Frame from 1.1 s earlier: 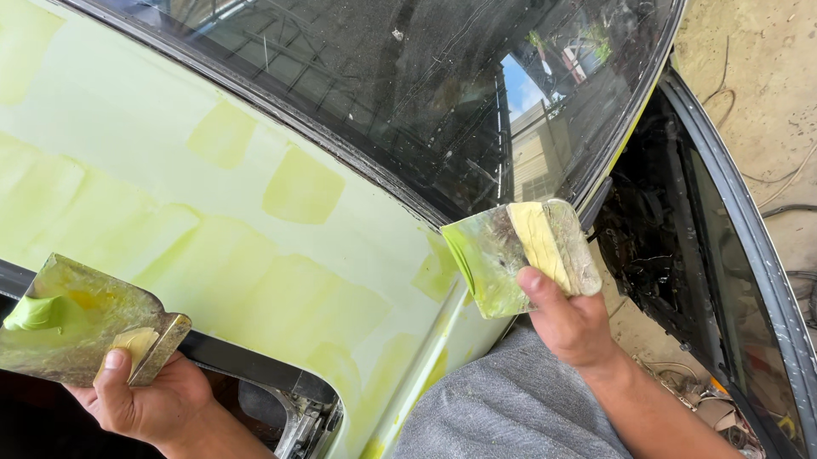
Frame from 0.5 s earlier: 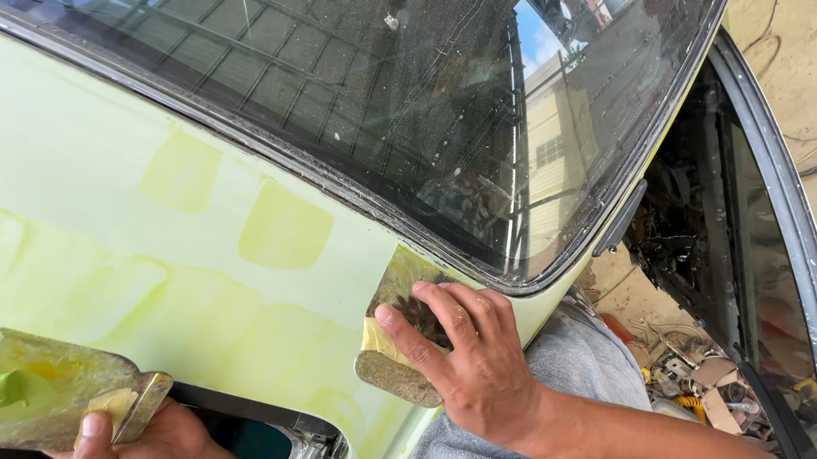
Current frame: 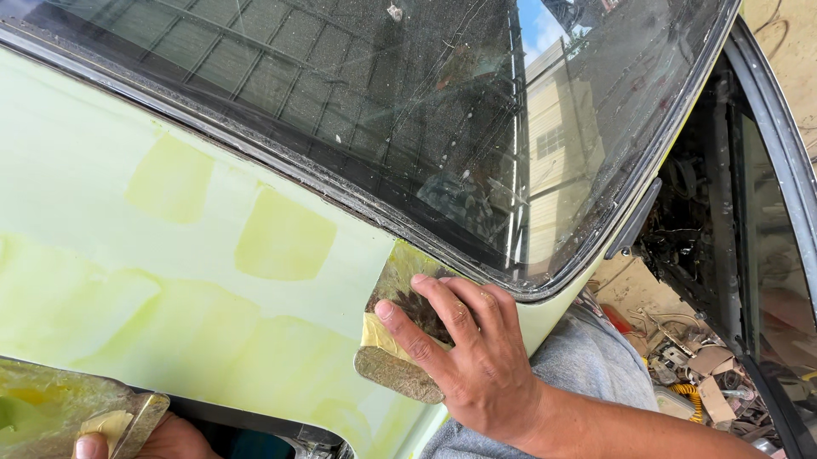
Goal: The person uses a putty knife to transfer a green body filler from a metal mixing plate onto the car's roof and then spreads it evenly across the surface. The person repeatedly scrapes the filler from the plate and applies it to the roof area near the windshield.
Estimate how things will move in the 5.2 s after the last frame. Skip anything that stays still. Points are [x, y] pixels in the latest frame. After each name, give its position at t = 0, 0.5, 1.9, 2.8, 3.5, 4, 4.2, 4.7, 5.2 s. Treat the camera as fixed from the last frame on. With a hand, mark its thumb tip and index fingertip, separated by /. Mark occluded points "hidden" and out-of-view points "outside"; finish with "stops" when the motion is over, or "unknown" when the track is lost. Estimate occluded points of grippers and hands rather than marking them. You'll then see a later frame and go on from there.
metal putty knife with yellow-crusted handle: [408, 320] [405, 319] [381, 304] [492, 258] [478, 250] [465, 287] [429, 313] [396, 326] [564, 293]
metal mixing plate with green filler: [66, 411] [68, 411] [52, 411] [79, 419] [80, 420] [73, 417] [72, 417] [59, 415] [102, 442]
left hand: [90, 443]/[34, 401] [88, 445]/[31, 402] [93, 448]/[18, 422] [83, 451]/outside [95, 454]/[4, 433] [92, 454]/outside [80, 453]/outside [80, 456]/[2, 406] outside/[56, 453]
right hand: [426, 344]/[384, 318] [419, 340]/[382, 317] [401, 329]/[358, 301] [501, 285]/[486, 262] [486, 277]/[468, 247] [468, 305]/[442, 261] [453, 326]/[414, 287] [429, 335]/[377, 311] [570, 349]/[577, 242]

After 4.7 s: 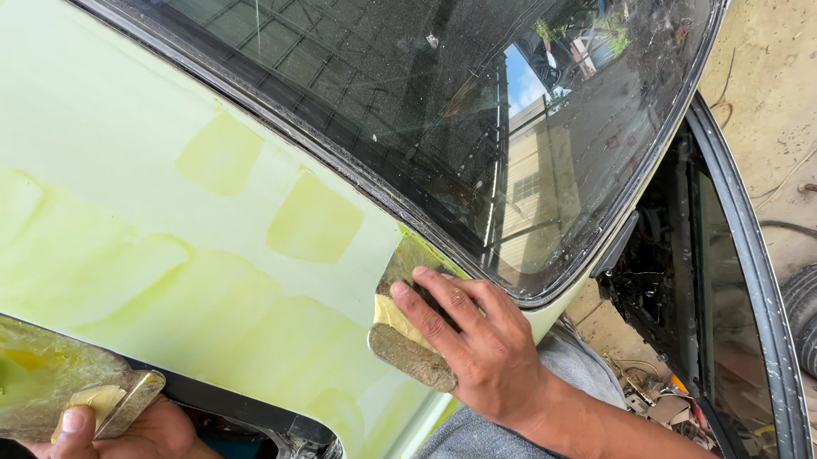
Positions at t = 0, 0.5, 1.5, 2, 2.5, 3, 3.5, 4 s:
metal putty knife with yellow-crusted handle: [415, 310] [568, 283] [435, 312] [434, 305] [437, 309] [486, 376] [731, 432] outside
metal mixing plate with green filler: [61, 380] [109, 407] hidden hidden [188, 380] [198, 371] [479, 458] outside
left hand: [85, 419]/outside outside/[58, 415] unknown
right hand: [444, 320]/[400, 294] [570, 332]/[580, 241] [442, 345]/[423, 304] [435, 342]/[422, 298] [447, 338]/[421, 302] [496, 400]/[493, 351] outside outside

